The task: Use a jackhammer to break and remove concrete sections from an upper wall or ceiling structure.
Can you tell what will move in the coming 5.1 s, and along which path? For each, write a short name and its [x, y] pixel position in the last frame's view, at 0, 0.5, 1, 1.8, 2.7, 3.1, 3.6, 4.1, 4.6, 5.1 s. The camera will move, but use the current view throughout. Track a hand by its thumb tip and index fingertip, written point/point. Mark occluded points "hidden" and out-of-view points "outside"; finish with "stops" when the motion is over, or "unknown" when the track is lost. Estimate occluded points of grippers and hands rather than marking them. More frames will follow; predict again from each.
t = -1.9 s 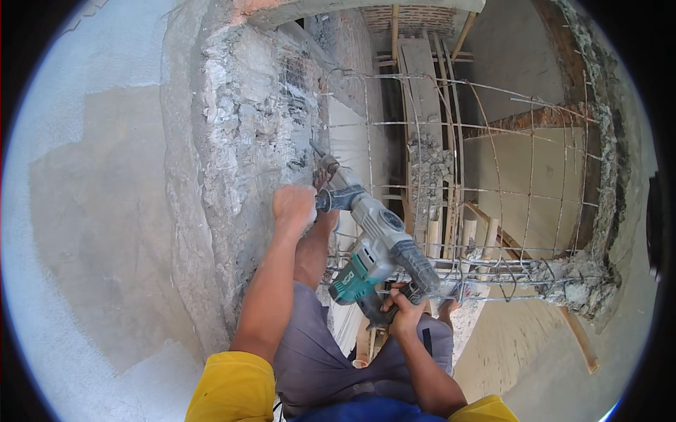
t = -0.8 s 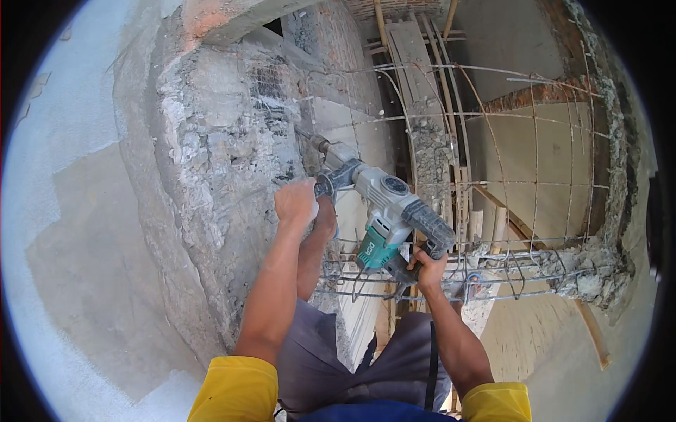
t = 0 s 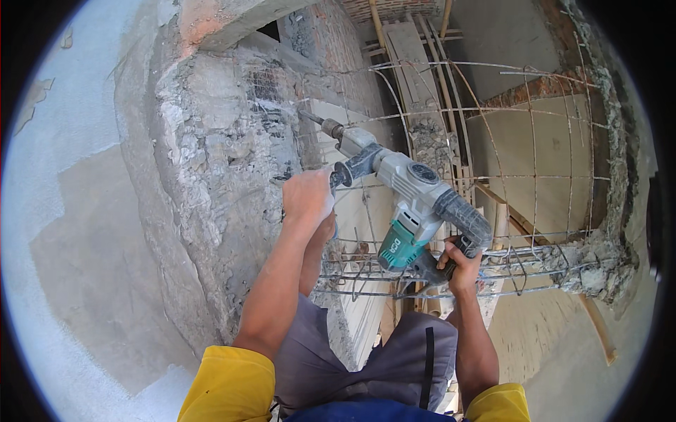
gray and teal jackhammer: [415, 197] [390, 172] [387, 166] [371, 187] [361, 198] [346, 189] [371, 161] [363, 172] [347, 149] [391, 200]
left hand: [320, 187]/[325, 176] [306, 183]/[303, 166] [300, 174]/[301, 164] [283, 181]/[291, 167] [278, 170]/[288, 165] [267, 165]/[277, 157] [289, 153]/[296, 148] [279, 153]/[288, 144] [275, 137]/[281, 130] [306, 172]/[308, 169]
right hand: [448, 243]/[449, 240] [434, 218]/[436, 215] [429, 210]/[430, 210] [398, 231]/[400, 230] [382, 245]/[386, 243] [363, 238]/[367, 237] [398, 205]/[400, 206] [385, 219]/[388, 219] [371, 192]/[372, 193] [415, 248]/[416, 247]

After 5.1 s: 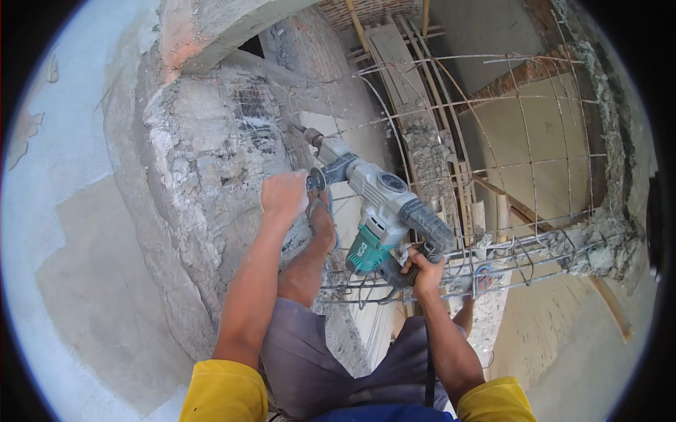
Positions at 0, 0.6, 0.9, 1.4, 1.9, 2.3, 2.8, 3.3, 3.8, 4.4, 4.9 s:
gray and teal jackhammer: [384, 205] [467, 321] [486, 335] [495, 353] [552, 384] [558, 390] [547, 348] [529, 343] [534, 346] [541, 330] [538, 334]
left hand: [297, 187]/[299, 183] [387, 310]/[389, 303] [412, 323]/[414, 317] [411, 345]/[416, 326] [487, 357]/[493, 340] [439, 408]/[437, 395] unknown
right hand: [413, 250]/[415, 249] [489, 360]/[490, 354] [501, 371]/[502, 364] outside/[512, 405] outside outside/[552, 408] [541, 369]/[545, 357] [523, 370]/[529, 355] [524, 371]/[528, 352] [538, 347]/[537, 344] [533, 349]/[532, 350]

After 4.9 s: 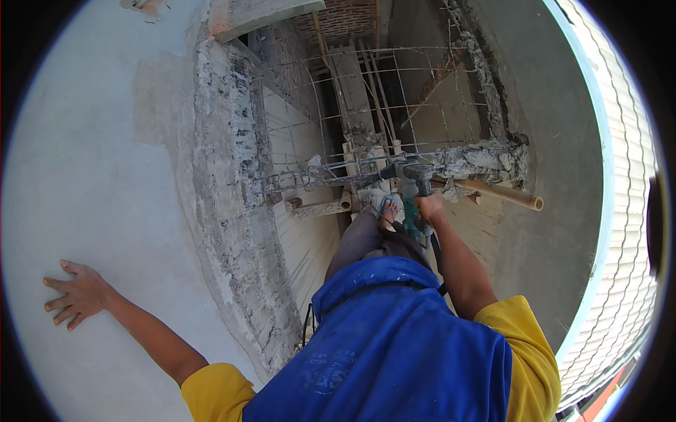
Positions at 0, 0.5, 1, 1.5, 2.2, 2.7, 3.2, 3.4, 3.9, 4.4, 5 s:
gray and teal jackhammer: [414, 186] [408, 184] [406, 185] [417, 209] [417, 236] [441, 282] [455, 289] [454, 285] [432, 265] stops
right hand: [415, 201]/[417, 206] [412, 203]/[412, 204] [404, 203]/[405, 197] [419, 241]/[420, 228] [417, 282]/[424, 268] [432, 323]/[440, 308] [440, 324]/[446, 312] [438, 313]/[438, 306] [416, 287]/[412, 286] [415, 287]/[415, 286] [416, 285]/[418, 285]

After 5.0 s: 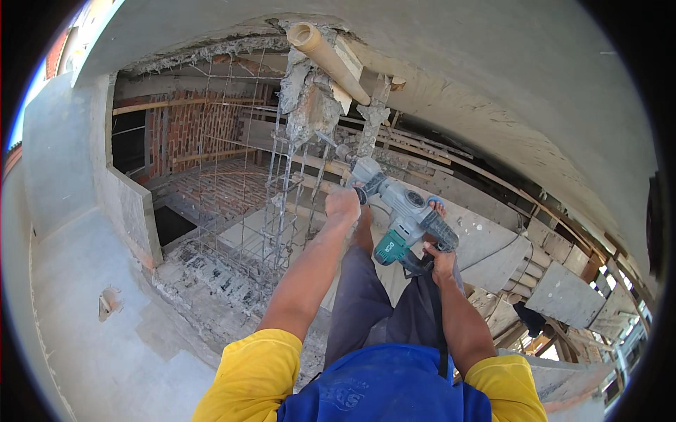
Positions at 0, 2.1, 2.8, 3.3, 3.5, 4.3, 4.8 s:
gray and teal jackhammer: [407, 216] [380, 205] [401, 226] [403, 206] [407, 199] [394, 203] [394, 202]
left hand: [350, 202]/[349, 201] [325, 186]/[323, 185] [345, 205]/[342, 205] [347, 189]/[345, 188] [349, 182]/[346, 180] [338, 179]/[337, 178] [338, 179]/[337, 178]
right hand: [425, 245]/[431, 240] [402, 231]/[405, 231] [422, 255]/[425, 251] [425, 237]/[431, 231] [428, 228]/[433, 223] [415, 231]/[420, 226] [415, 230]/[420, 225]

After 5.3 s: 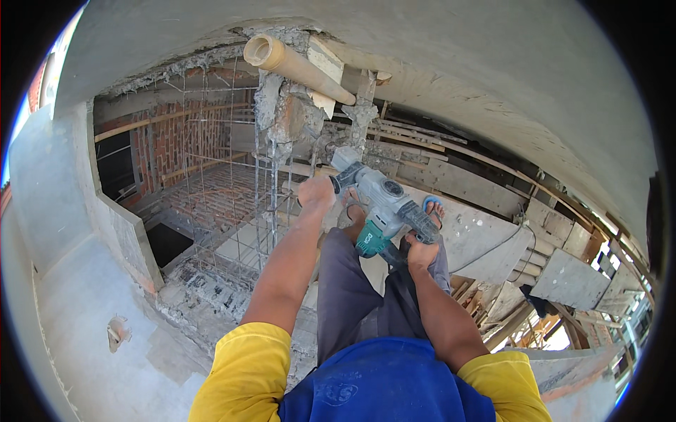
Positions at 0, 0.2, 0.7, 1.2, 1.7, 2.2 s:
gray and teal jackhammer: [386, 208] [383, 207] [380, 207] [378, 207] [377, 207] [393, 229]
left hand: [324, 190]/[323, 190] [323, 188]/[322, 189] [320, 189]/[319, 190] [318, 190]/[317, 189] [317, 192]/[315, 190] [335, 206]/[333, 205]
right hand: [409, 237]/[415, 231] [407, 237]/[413, 230] [404, 237]/[410, 231] [402, 236]/[408, 231] [400, 240]/[406, 235] [412, 263]/[418, 258]

